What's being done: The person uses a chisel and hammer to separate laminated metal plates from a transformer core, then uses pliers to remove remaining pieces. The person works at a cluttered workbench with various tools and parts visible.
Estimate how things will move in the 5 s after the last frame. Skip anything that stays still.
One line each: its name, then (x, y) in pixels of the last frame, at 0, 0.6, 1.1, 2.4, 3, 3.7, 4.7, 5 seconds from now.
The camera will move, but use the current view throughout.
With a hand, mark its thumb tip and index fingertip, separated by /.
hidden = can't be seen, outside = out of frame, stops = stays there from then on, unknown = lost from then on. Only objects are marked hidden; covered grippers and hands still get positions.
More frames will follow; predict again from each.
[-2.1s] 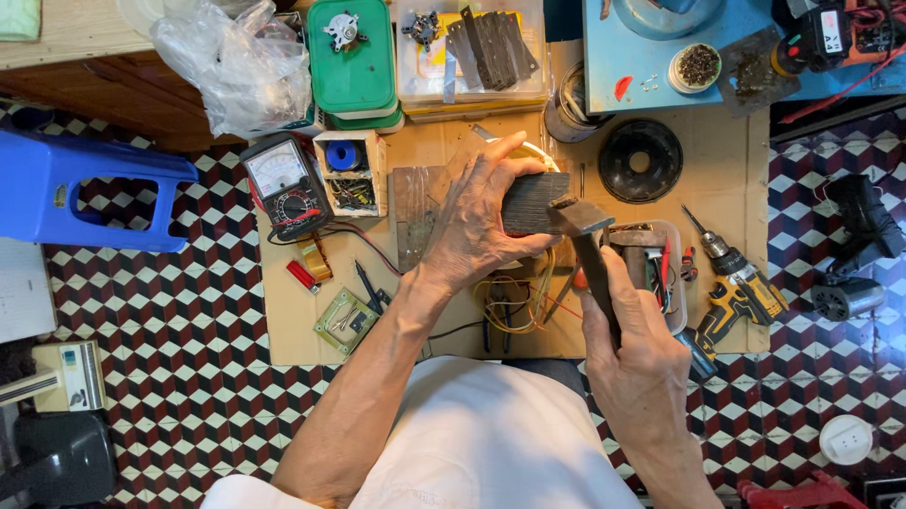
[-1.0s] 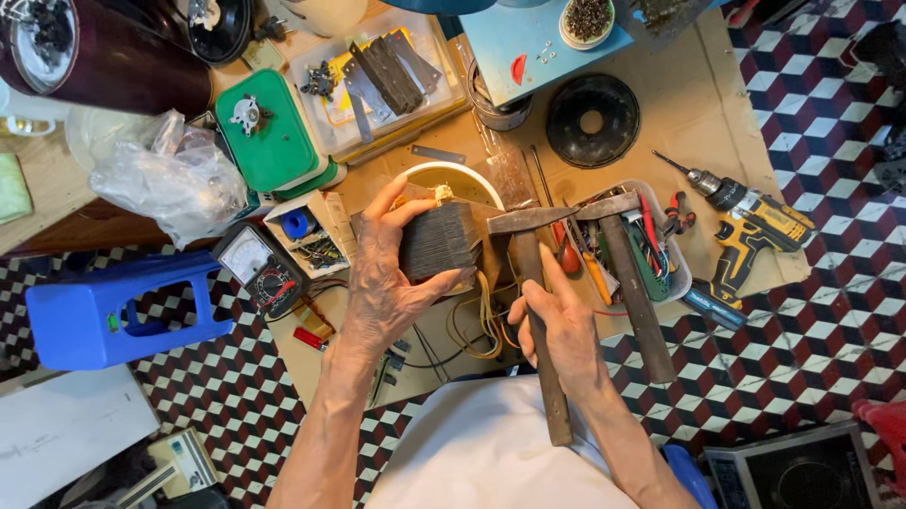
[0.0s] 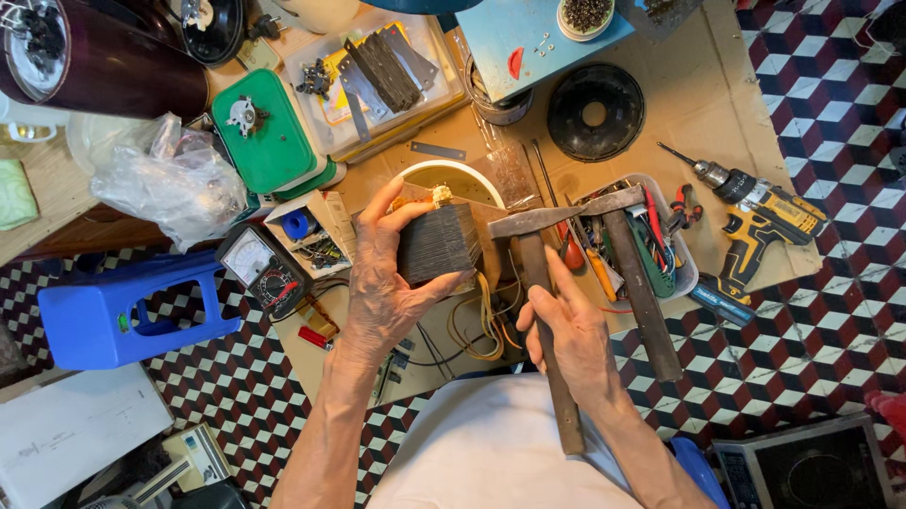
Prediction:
laminated transformer core: (437, 245) (436, 247) (427, 244) (432, 241) (439, 241) (421, 256) (455, 247) (441, 248)
small pointed hammer with brown handle: (546, 322) (536, 324) (537, 331) (539, 333) (543, 319) (677, 289) (692, 273) (696, 269)
left hand: (468, 278)/(427, 206) (467, 278)/(428, 206) (462, 276)/(419, 206) (470, 269)/(423, 196) (470, 272)/(425, 202) (310, 290)/(319, 233) (421, 286)/(401, 230) (397, 303)/(369, 232)
right hand: (532, 295)/(542, 250) (521, 292)/(535, 247) (523, 305)/(538, 249) (526, 312)/(535, 262) (526, 294)/(534, 247) (658, 280)/(676, 249) (539, 258)/(530, 233) (519, 254)/(500, 233)

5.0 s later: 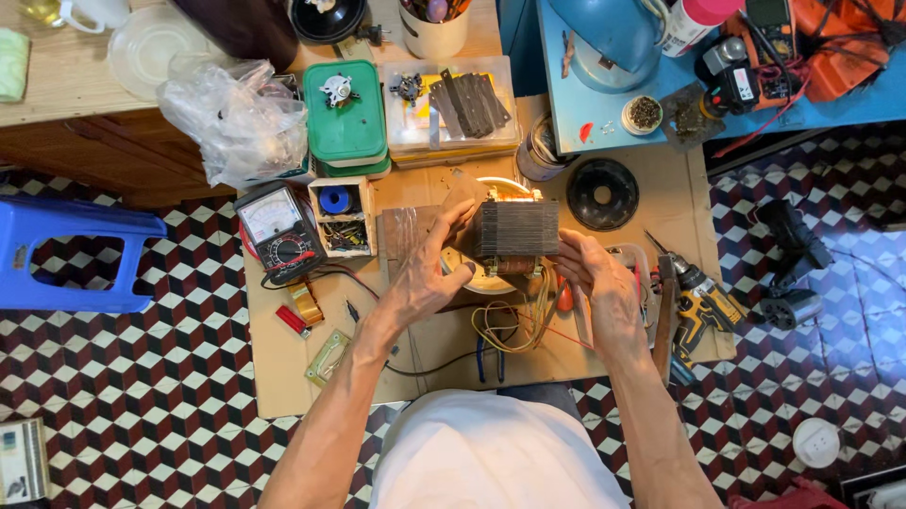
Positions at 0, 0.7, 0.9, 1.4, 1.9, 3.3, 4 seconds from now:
laminated transformer core: (518, 230) (515, 235) (514, 239) (502, 235) (529, 244) (499, 245) (504, 246)
left hand: (474, 265)/(472, 198) (466, 265)/(475, 205) (478, 265)/(473, 202) (479, 266)/(478, 216) (471, 267)/(459, 203) (479, 210)/(464, 196) (403, 185)/(406, 182)
right hand: (594, 242)/(561, 234) (568, 230)/(561, 217) (514, 245)/(580, 179) (470, 251)/(538, 172) (537, 239)/(593, 197) (641, 239)/(658, 221) (456, 135)/(494, 102)

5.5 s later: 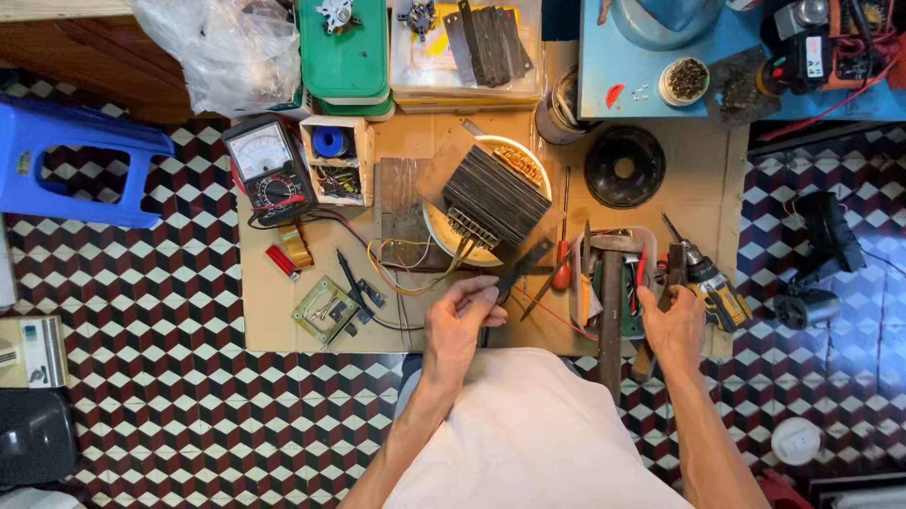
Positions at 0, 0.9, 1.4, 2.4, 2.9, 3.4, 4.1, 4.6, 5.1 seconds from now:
large hammer with long dark handle: (612, 314) (634, 306) (623, 308) (583, 330) (576, 332) (573, 330) (635, 355) (620, 361) (572, 336)
thin dark metal lamination strip: (521, 269) (535, 231) (530, 235) (525, 232) (525, 238) (525, 231) (516, 243) (521, 227) (524, 225)
left hand: (491, 293)/(495, 284) (514, 248)/(506, 260) (510, 250)/(502, 264) (507, 248)/(497, 265) (507, 249)/(498, 265) (506, 248)/(498, 263) (508, 267)/(501, 270) (496, 255)/(487, 262) (508, 240)/(498, 254)
right hand: (643, 292)/(674, 292) (603, 287)/(627, 280) (605, 278)/(623, 270) (564, 267)/(568, 237) (561, 274)/(563, 250) (559, 267)/(560, 245) (608, 266)/(609, 258) (591, 275)/(594, 259) (561, 258)/(564, 226)

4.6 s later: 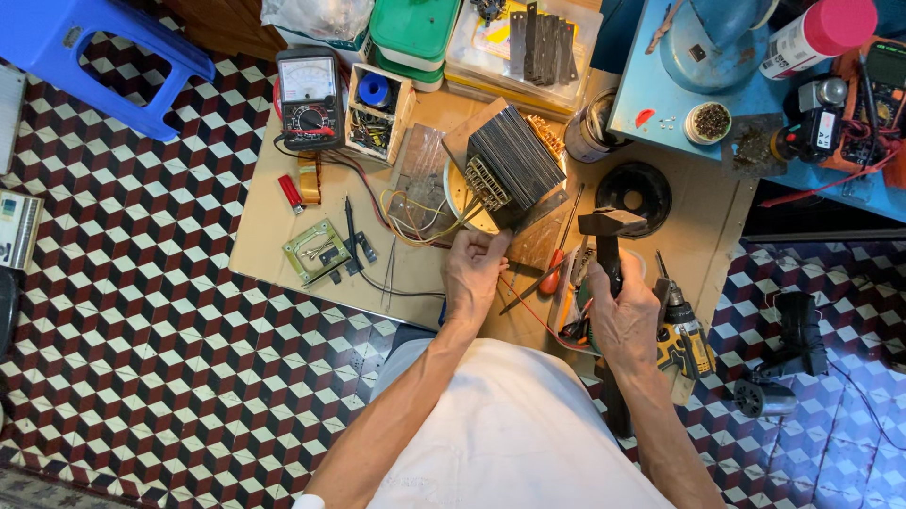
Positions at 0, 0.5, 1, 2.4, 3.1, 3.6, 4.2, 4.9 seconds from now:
large hammer with long dark handle: (612, 297) (580, 251) (576, 257) (672, 372) stops
thin dark metal lamination strip: (537, 215) (539, 219) (535, 225) (575, 251) (564, 263) (564, 266) (570, 264) (575, 291)
left hand: (507, 234)/(496, 242) (520, 228)/(506, 243) (521, 227)/(507, 242) (551, 281)/(554, 290) (545, 258)/(544, 248) (533, 248)/(540, 242) (536, 259)/(539, 253) (553, 292)/(561, 284)
right hand: (592, 267)/(599, 256) (569, 243)/(579, 215) (560, 255)/(566, 232) (580, 265)/(573, 253) (588, 301)/(592, 280) (601, 277)/(586, 274) (633, 271)/(600, 274) (603, 309)/(591, 293)

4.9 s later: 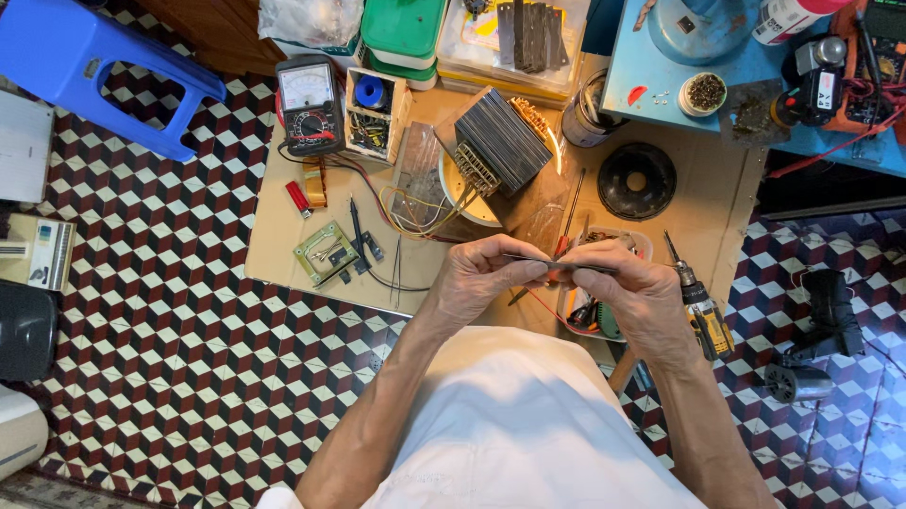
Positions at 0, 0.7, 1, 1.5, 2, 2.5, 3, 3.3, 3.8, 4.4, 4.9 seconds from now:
thin dark metal lamination strip: (555, 264) (551, 267) (555, 268) (547, 261) (549, 253) (521, 240) (561, 185) (533, 162) (504, 188) (561, 197) (561, 209)
left hand: (533, 267)/(541, 259) (536, 275)/(538, 261) (539, 277)/(539, 269) (538, 269)/(542, 259) (541, 261)/(540, 253) (487, 219)/(495, 223) (481, 123)/(482, 114) (488, 129)/(485, 90) (493, 179)/(479, 161) (476, 127)/(465, 105) (508, 138)/(486, 122)
right hand: (583, 280)/(571, 265) (585, 288)/(575, 273) (577, 281)/(579, 262) (555, 271)/(557, 254) (557, 264)/(560, 250) (548, 273)/(546, 244) (576, 205)/(580, 198) (546, 182)/(544, 175) (511, 209)/(521, 201) (573, 215)/(579, 205) (573, 225)/(582, 214)

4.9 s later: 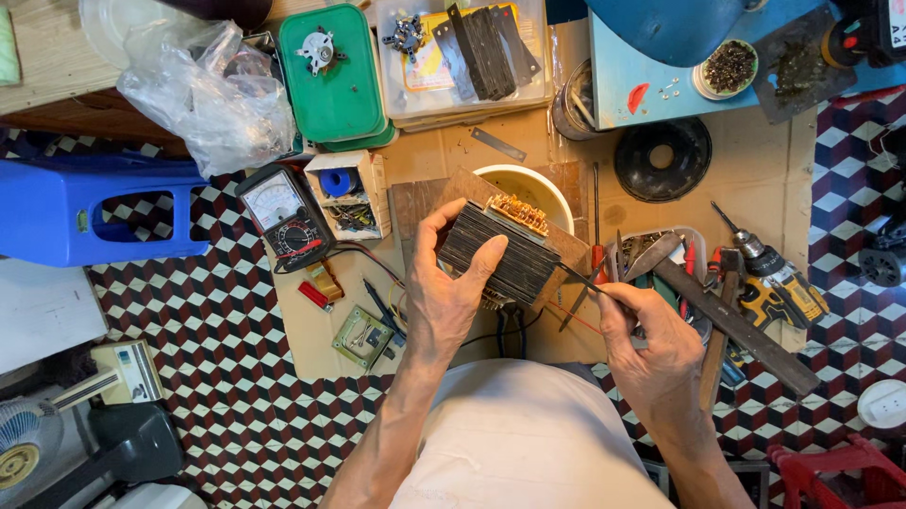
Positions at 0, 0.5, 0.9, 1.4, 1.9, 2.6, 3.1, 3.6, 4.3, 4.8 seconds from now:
thin dark metal lamination strip: (583, 281) (579, 282) (577, 282) (577, 283) (576, 283) (564, 275) (568, 275) (565, 277) (570, 254) (552, 254)
left hand: (500, 244)/(466, 208) (503, 245)/(466, 209) (503, 246)/(467, 210) (502, 247)/(468, 211) (502, 248)/(470, 212) (496, 250)/(466, 212) (518, 270)/(463, 211) (513, 253)/(461, 211) (516, 255)/(467, 213) (506, 241)/(465, 207)
right hand: (601, 299)/(608, 285) (598, 300)/(603, 288) (592, 300)/(597, 287) (597, 298)/(597, 280) (594, 302)/(598, 290) (566, 286)/(571, 273) (583, 293)/(581, 279) (579, 301)/(581, 283) (592, 288)/(578, 230) (575, 284)/(543, 236)

